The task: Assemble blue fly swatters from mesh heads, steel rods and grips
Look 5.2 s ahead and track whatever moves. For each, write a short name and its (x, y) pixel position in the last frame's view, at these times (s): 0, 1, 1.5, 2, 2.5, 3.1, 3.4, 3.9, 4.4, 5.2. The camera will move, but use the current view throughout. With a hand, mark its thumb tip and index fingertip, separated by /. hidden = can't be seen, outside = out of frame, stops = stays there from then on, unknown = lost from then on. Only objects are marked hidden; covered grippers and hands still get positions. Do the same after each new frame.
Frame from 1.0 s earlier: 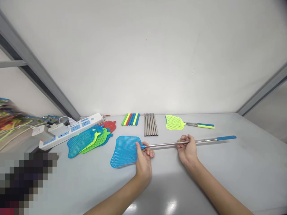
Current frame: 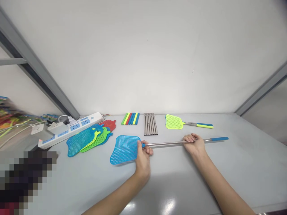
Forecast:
blue fly swatter with steel rod and blue grip: (169, 143) (168, 144) (167, 145) (167, 145) (168, 146) (170, 148) (167, 147) (163, 139) (163, 135) (163, 133)
left hand: (139, 140)/(146, 144) (141, 141)/(152, 140) (141, 141)/(153, 141) (142, 141)/(154, 142) (143, 141)/(156, 142) (144, 142)/(156, 143) (140, 141)/(152, 143) (138, 136)/(149, 137) (138, 134)/(149, 135) (138, 131)/(147, 131)
right hand: (192, 135)/(196, 138) (192, 135)/(195, 139) (190, 135)/(193, 139) (189, 136)/(192, 141) (189, 136)/(191, 142) (187, 138)/(189, 144) (183, 137)/(186, 143) (178, 131)/(177, 135) (173, 127)/(168, 132) (171, 127)/(166, 131)

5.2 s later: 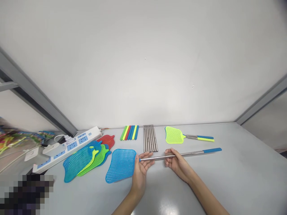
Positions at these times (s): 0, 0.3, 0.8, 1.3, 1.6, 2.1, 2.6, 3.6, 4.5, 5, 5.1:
blue fly swatter with steel rod and blue grip: (165, 156) (165, 157) (165, 156) (165, 155) (165, 156) (166, 155) (166, 155) (165, 156) (152, 144) (160, 126) (159, 125)
left hand: (139, 154)/(148, 153) (139, 154)/(148, 153) (138, 154)/(148, 153) (139, 153)/(148, 154) (139, 153)/(149, 154) (141, 153)/(148, 154) (140, 153)/(148, 154) (140, 155)/(148, 156) (109, 147)/(123, 134) (119, 128)/(127, 122) (116, 128)/(124, 121)
right hand: (173, 149)/(167, 153) (173, 148)/(168, 152) (173, 148)/(168, 152) (174, 149)/(168, 151) (173, 149)/(169, 151) (173, 149)/(169, 152) (173, 150)/(170, 153) (173, 148)/(171, 154) (184, 134)/(183, 137) (197, 115)/(202, 118) (199, 114)/(204, 118)

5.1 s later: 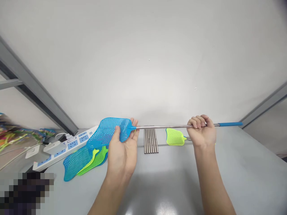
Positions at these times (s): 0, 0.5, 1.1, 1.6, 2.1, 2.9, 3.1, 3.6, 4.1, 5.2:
blue fly swatter with steel rod and blue grip: (162, 127) (155, 135) (154, 135) (152, 137) (155, 137) (159, 138) (159, 138) (154, 139) (153, 138) (158, 151)
left hand: (119, 128)/(127, 121) (114, 140)/(125, 126) (112, 137)/(124, 124) (108, 140)/(122, 125) (118, 140)/(124, 127) (122, 141)/(129, 128) (122, 141)/(130, 128) (116, 140)/(124, 125) (119, 138)/(126, 125) (123, 153)/(132, 134)
right hand: (203, 117)/(208, 120) (203, 120)/(208, 124) (199, 122)/(203, 127) (198, 124)/(200, 130) (202, 123)/(202, 130) (198, 124)/(197, 131) (197, 124)/(196, 132) (190, 126)/(188, 134) (190, 127)/(189, 135) (190, 129)/(189, 139)

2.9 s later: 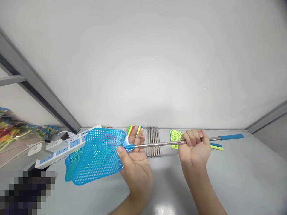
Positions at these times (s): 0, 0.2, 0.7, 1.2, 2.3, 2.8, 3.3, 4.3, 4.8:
blue fly swatter with steel rod and blue grip: (161, 144) (160, 145) (155, 145) (154, 144) (159, 160) (158, 160) (164, 160) (163, 163) (158, 161)
left hand: (121, 147)/(129, 133) (120, 147)/(129, 132) (113, 147)/(123, 130) (117, 144)/(125, 129) (121, 160)/(131, 139) (120, 157)/(131, 136) (127, 156)/(139, 140) (132, 156)/(148, 150) (129, 148)/(143, 143)
right hand: (204, 130)/(202, 138) (203, 130)/(202, 139) (195, 132)/(192, 141) (195, 133)/(193, 142) (195, 136)/(193, 148) (195, 143)/(190, 157) (192, 144)/(187, 159) (181, 145)/(177, 160) (176, 145)/(173, 158)

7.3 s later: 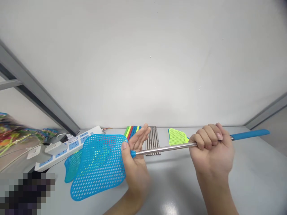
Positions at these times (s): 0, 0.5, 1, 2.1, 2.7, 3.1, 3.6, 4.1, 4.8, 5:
blue fly swatter with steel rod and blue grip: (159, 149) (157, 153) (156, 156) (156, 155) (157, 155) (157, 156) (163, 152) (151, 143) (150, 141) (145, 140)
left hand: (126, 142)/(144, 130) (124, 145)/(143, 133) (122, 149)/(141, 135) (126, 147)/(144, 136) (130, 148)/(146, 137) (130, 150)/(147, 140) (139, 146)/(153, 140) (125, 135)/(134, 147) (125, 132)/(133, 144) (120, 132)/(128, 143)
right hand: (220, 125)/(221, 141) (215, 128)/(214, 144) (208, 129)/(208, 144) (204, 132)/(201, 146) (203, 132)/(200, 147) (203, 133)/(198, 147) (204, 129)/(203, 144) (192, 121)/(195, 135) (203, 120)/(203, 134) (211, 121)/(210, 131)

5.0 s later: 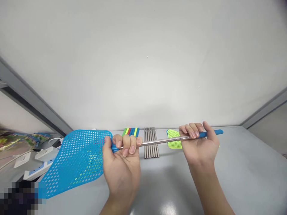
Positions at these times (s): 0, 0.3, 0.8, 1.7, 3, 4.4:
blue fly swatter with steel rod and blue grip: (138, 145) (135, 148) (139, 151) (139, 149) (159, 146) (155, 162)
left hand: (111, 137)/(119, 149) (104, 139)/(116, 148) (110, 147)/(130, 150) (110, 143)/(130, 148) (158, 154)/(162, 146) (169, 157)/(165, 169)
right hand: (205, 123)/(204, 134) (211, 124)/(211, 134) (209, 125)/(212, 137) (208, 126)/(210, 138) (215, 119)/(217, 132) (225, 122)/(221, 138)

